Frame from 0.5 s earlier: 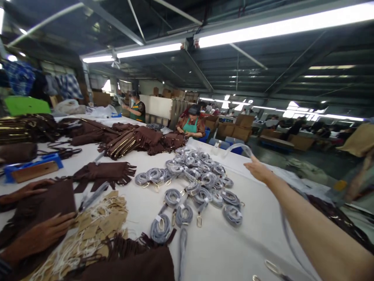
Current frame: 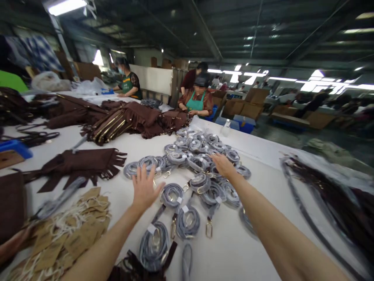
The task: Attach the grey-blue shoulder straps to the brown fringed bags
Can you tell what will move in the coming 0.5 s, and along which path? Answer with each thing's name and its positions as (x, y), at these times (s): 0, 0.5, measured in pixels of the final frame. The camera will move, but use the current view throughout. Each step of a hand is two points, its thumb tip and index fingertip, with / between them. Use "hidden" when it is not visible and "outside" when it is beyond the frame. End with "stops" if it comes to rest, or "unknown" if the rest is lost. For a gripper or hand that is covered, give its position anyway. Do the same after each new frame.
bunch of coiled grey-blue straps: (193, 187) (204, 205)
left hand: (159, 183)/(151, 169) (196, 189)/(191, 179)
right hand: (212, 162)/(208, 159) (211, 182)/(212, 180)

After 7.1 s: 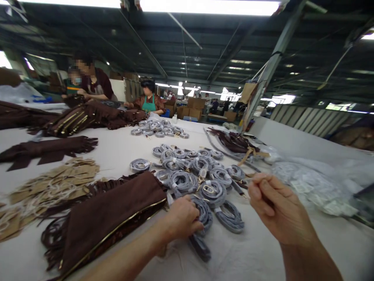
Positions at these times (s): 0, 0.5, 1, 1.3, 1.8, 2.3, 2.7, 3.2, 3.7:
brown fringed bag: (111, 219) (111, 219) (111, 219) (111, 219) (111, 219) (111, 219) (111, 219) (100, 217) (103, 218)
coiled grey-blue strap: (200, 214) (191, 174) (186, 173) (177, 167) (180, 171) (179, 176) (177, 181) (168, 245) (168, 245)
left hand: (204, 227)/(196, 225) (183, 171)/(187, 178) (170, 166)/(178, 173) (163, 163)/(166, 163) (164, 167)/(169, 167) (167, 172)/(169, 172) (163, 176)/(169, 176) (128, 239)/(126, 225) (104, 203)/(112, 202)
right hand: (257, 179)/(252, 179) (232, 181)/(226, 181) (205, 193)/(206, 203) (206, 195)/(204, 203) (202, 197)/(197, 206) (191, 201)/(188, 184) (191, 201)/(188, 207) (184, 181)/(184, 183) (136, 216)/(140, 226)

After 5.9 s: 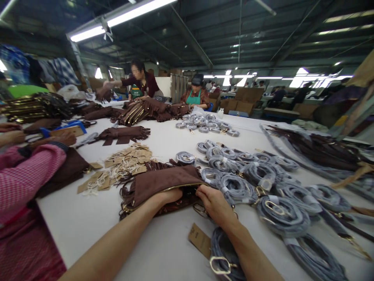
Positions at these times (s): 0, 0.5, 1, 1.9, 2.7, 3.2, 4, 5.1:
brown fringed bag: (164, 187) (163, 187) (163, 188) (152, 189) (153, 186) (156, 186) (157, 189) (160, 190)
right hand: (198, 192)/(197, 200) (193, 193)/(190, 195) (190, 191)/(186, 194) (209, 170)/(207, 170) (201, 192)/(202, 193) (202, 192)/(201, 193) (200, 195)/(198, 198) (201, 198)/(196, 204)

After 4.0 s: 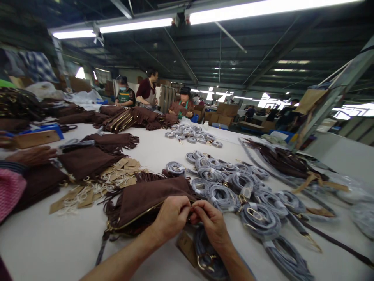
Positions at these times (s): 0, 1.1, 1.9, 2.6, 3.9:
brown fringed bag: (151, 203) (155, 203) (151, 207) (151, 220) (147, 215)
coiled grey-blue strap: (209, 256) (209, 256) (214, 239) (196, 253) hidden
left hand: (188, 208)/(187, 217) (188, 211)/(189, 217) (148, 225)/(162, 201) (163, 193)/(162, 200) (153, 215)/(158, 203)
right hand: (195, 207)/(192, 210) (195, 210)/(190, 216) (222, 254)/(215, 238) (206, 251)/(210, 245) (165, 219)/(151, 209)

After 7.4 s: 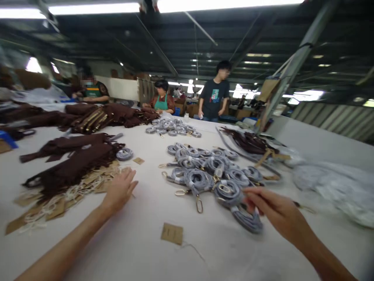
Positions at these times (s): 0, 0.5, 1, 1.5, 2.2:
brown paper tag with string: (172, 233) (172, 233) (173, 234) (174, 234) (162, 202)
left hand: (137, 182)/(139, 174) (290, 259)/(279, 222) (195, 267)/(193, 226) (164, 237)/(171, 226) (156, 203)/(154, 212)

